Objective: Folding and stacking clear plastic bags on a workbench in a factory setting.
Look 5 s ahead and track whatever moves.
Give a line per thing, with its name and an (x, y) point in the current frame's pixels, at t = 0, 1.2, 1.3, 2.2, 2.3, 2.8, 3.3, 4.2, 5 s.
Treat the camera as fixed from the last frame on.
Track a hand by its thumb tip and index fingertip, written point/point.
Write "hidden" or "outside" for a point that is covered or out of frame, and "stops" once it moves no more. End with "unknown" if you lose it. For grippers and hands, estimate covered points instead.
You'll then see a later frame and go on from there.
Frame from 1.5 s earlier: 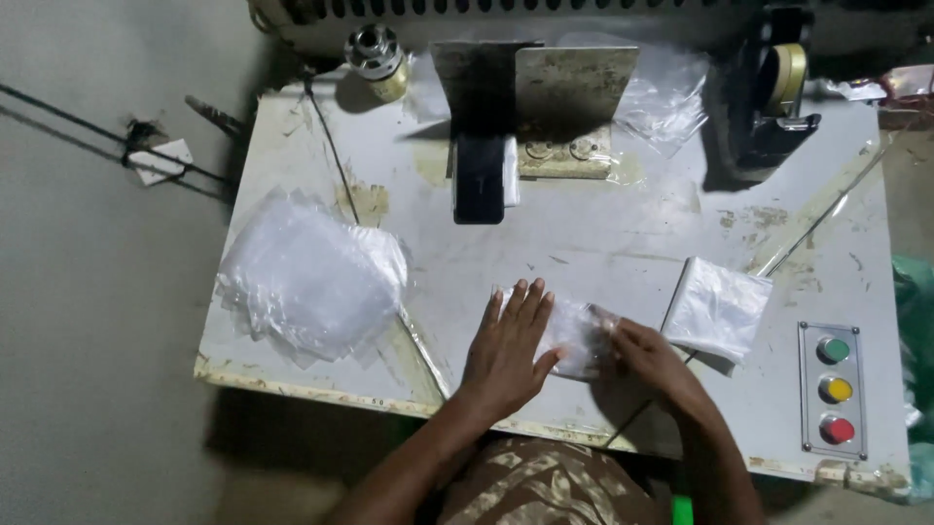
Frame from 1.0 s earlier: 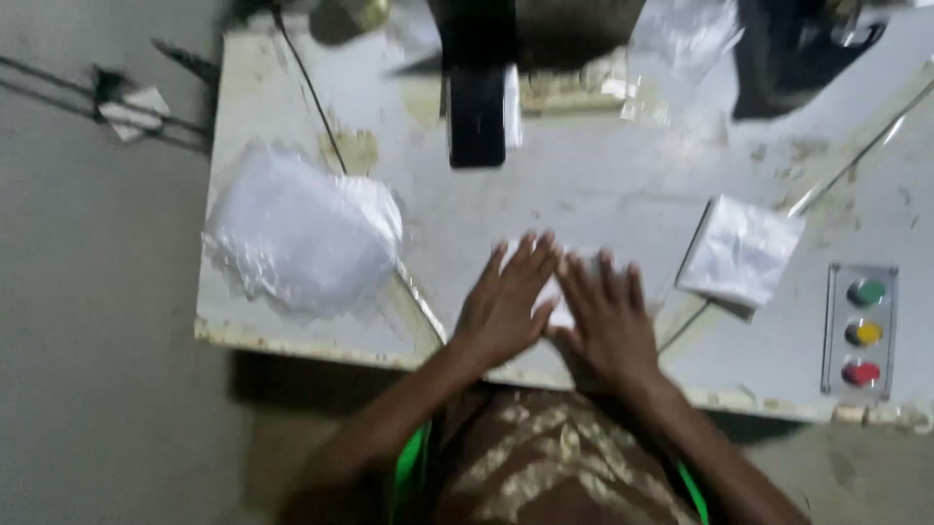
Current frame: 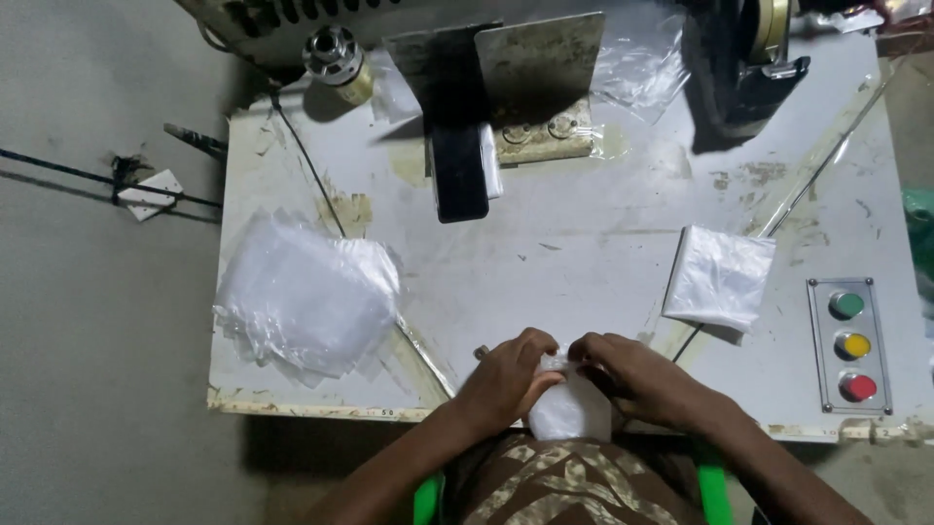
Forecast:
folded packet of clear plastic bags: (569, 401) (581, 303) (592, 302) (700, 332) (738, 289) (712, 306) hidden hidden hidden
folded packet of clear plastic bags: (719, 279) (719, 279) (719, 279) (719, 279) (714, 285) (695, 310) hidden hidden hidden
left hand: (561, 376)/(557, 357) (544, 340)/(592, 317) (562, 335)/(601, 315) (685, 294)/(697, 290) (710, 255)/(664, 221) (708, 261)/(699, 266) (601, 224)/(610, 214) (535, 236)/(540, 221) (538, 238)/(542, 225)
right hand: (582, 374)/(576, 364) (812, 23)/(800, 51) (780, 104)/(768, 124) (702, 343)/(719, 334) (743, 297)/(769, 294) (715, 321)/(713, 280) unknown

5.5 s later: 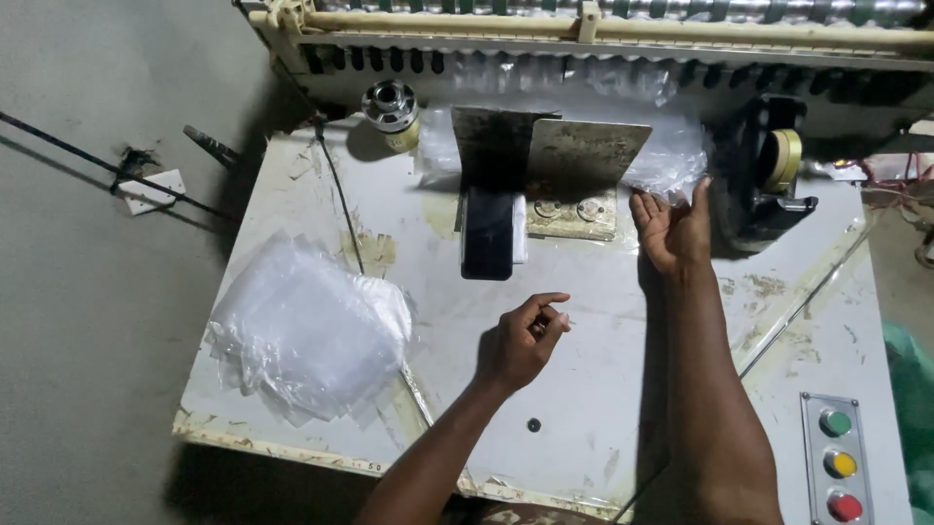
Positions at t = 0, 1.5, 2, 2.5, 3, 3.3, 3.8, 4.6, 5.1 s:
bundle of clear plastic bags: hidden hidden hidden hidden hidden hidden (730, 230) (538, 411) (506, 382)
bundle of clear plastic bags: (664, 149) (664, 149) (664, 149) (664, 149) (682, 138) (685, 127) (804, 301) (652, 374) (684, 415)
left hand: (563, 316)/(567, 303) (563, 316)/(566, 303) (563, 318)/(568, 305) (567, 319)/(571, 306) (574, 317)/(578, 304) (572, 322)/(578, 312) (727, 324)/(727, 320) (504, 421)/(486, 423) (498, 377)/(501, 369)
right hand: (711, 174)/(670, 177) (711, 180)/(670, 178) (713, 182)/(669, 179) (717, 180)/(668, 178) (664, 110)/(640, 126) (658, 141)/(655, 145) (808, 326)/(820, 308) (590, 413)/(570, 346) (673, 401)/(671, 390)

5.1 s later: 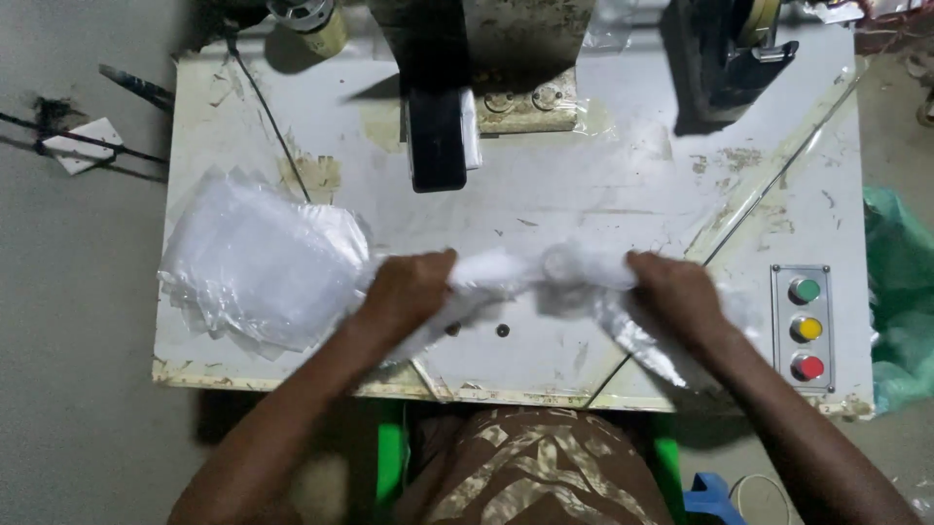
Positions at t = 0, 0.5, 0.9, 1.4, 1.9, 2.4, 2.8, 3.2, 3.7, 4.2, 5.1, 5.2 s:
bundle of clear plastic bags: (460, 289) (505, 250) (559, 250) (602, 296) (535, 408) (516, 380) (522, 309) (571, 286) (495, 337) (498, 314) (519, 308) (524, 308)
bundle of clear plastic bags: (649, 299) (670, 240) stops
single clear plastic bag: hidden hidden hidden hidden hidden hidden hidden (246, 287) (407, 338) (455, 288) hidden hidden
left hand: (451, 285)/(454, 277) (489, 246)/(464, 287) (486, 233)/(472, 216) (512, 339)/(507, 308) (494, 420)/(516, 424) (502, 365)/(478, 379) (491, 304)/(498, 276) (336, 291)/(313, 272) (423, 332)/(436, 323) (454, 318)/(448, 304) (520, 326)/(502, 272) (524, 325)/(503, 270)
right hand: (638, 287)/(635, 276) (685, 216)/(719, 174) (571, 262)/(599, 272) (587, 368)/(582, 333) (586, 414)/(573, 350) (579, 362)/(536, 365) (552, 339)/(548, 339) (573, 316)/(566, 283) (498, 354)/(494, 327) (540, 313)/(513, 303) (548, 306)/(536, 314) (559, 291)/(549, 301)

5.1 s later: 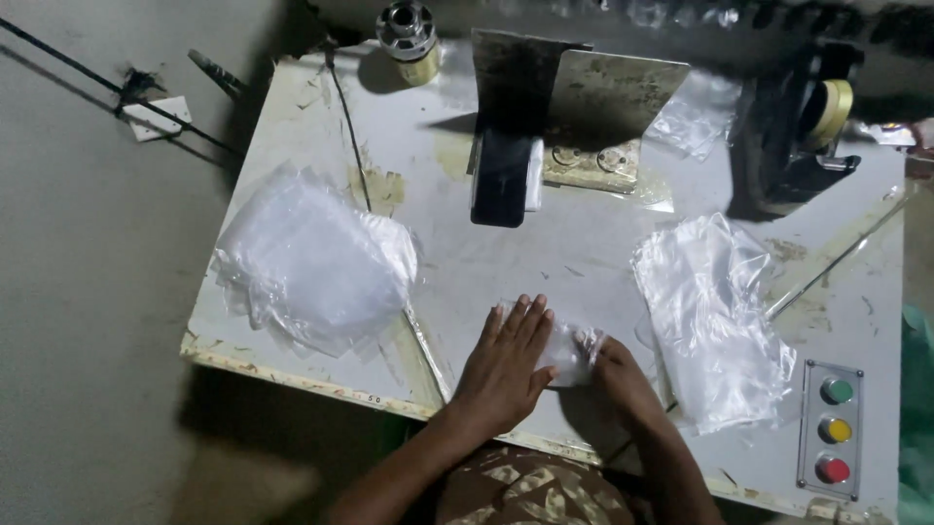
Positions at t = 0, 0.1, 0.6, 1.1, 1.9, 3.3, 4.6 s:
bundle of clear plastic bags: (558, 350) (563, 350) (568, 352) (566, 368) (565, 409) (626, 349) hidden
bundle of clear plastic bags: (712, 321) (712, 321) (712, 321) (712, 321) (712, 321) (712, 321) (666, 469)
left hand: (559, 367)/(550, 311) (562, 367)/(551, 310) (559, 368)/(561, 316) (566, 363)/(559, 321) (567, 376)/(582, 357) (637, 385)/(654, 374) (611, 406)/(623, 386)
right hand: (585, 354)/(571, 360) (600, 341)/(586, 349) (556, 389)/(565, 336) (593, 377)/(592, 335) (588, 372)/(587, 371) (648, 400)/(658, 395) (710, 462)/(682, 417)

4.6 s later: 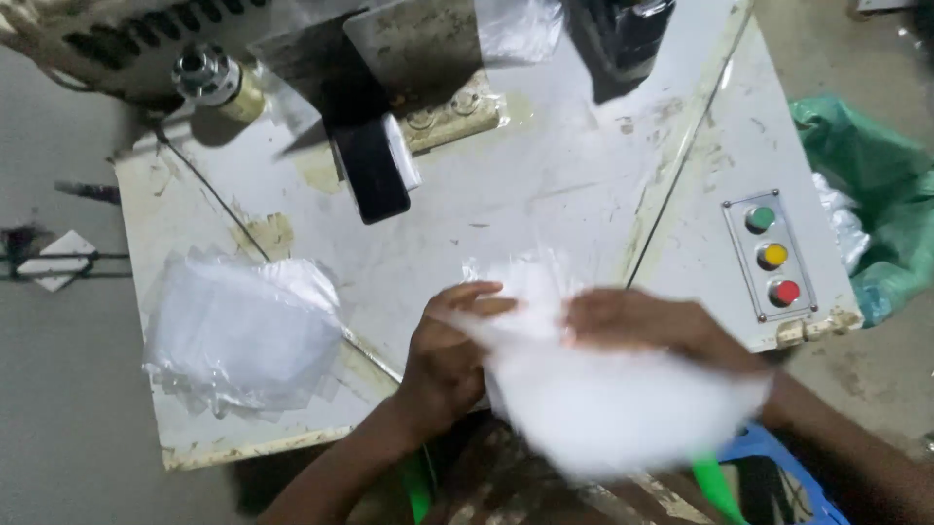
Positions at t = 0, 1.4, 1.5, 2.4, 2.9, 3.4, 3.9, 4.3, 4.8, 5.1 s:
bundle of clear plastic bags: (598, 379) (490, 318) (496, 329) (463, 268) (509, 254) (449, 377) (654, 318) (771, 284) (576, 270) (508, 281)
single clear plastic bag: hidden hidden hidden (246, 377) (303, 372) (390, 369) (236, 359) (339, 333) (465, 308) (455, 282)
left hand: (494, 359)/(516, 329) (432, 339)/(434, 303) (431, 354)/(432, 310) (281, 366)/(296, 361) (226, 414)/(212, 393) (368, 387)/(366, 377) (254, 395)/(254, 395) (356, 332)/(372, 326) (438, 349)/(455, 325) (463, 335)/(468, 322)
right hand: (619, 360)/(584, 329) (505, 351)/(512, 329) (492, 374)/(487, 297) (454, 296)/(458, 270) (486, 282)/(498, 263) (457, 375)/(429, 387) (715, 297)/(698, 297) (719, 323)/(704, 321) (569, 327)/(558, 288) (499, 307)/(498, 277)

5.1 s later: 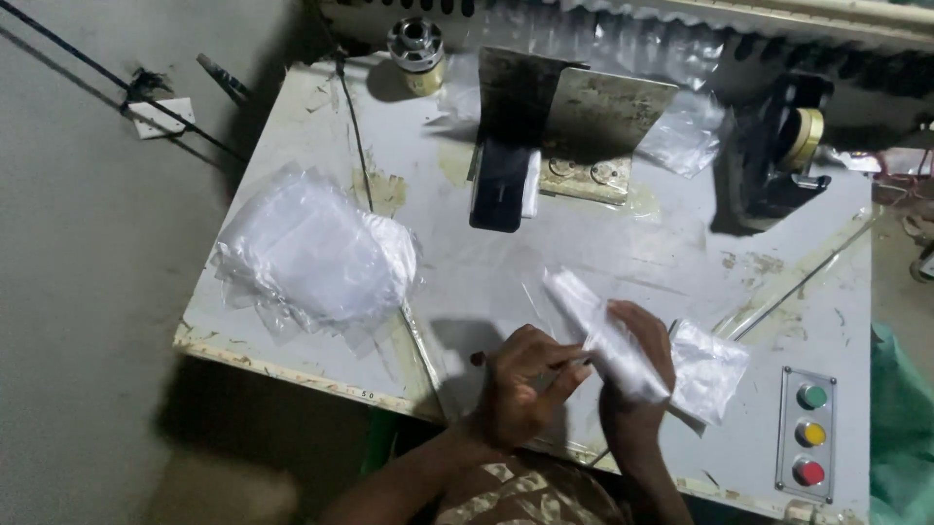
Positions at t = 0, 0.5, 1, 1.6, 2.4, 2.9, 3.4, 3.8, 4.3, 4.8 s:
bundle of clear plastic bags: (606, 332) (569, 313) (553, 326) (561, 350) (557, 405) (566, 410) (603, 317) (623, 316) (646, 335) (726, 378)
left hand: (565, 356)/(572, 347) (608, 369)/(623, 363) (572, 353)/(562, 303) (570, 368)/(571, 322) (556, 382)/(559, 365) (563, 383)/(577, 357) (579, 345)/(613, 322) (613, 340)/(630, 332) (650, 359)/(665, 356) (723, 359)/(677, 315)
right hand: (595, 349)/(608, 324) (608, 374)/(597, 382) (579, 337)/(589, 351) (556, 396)/(569, 343) (574, 390)/(570, 368) (587, 394)/(573, 382) (830, 148)/(807, 179) (791, 220)/(782, 221) (659, 377)/(667, 375) (704, 383)/(752, 381)

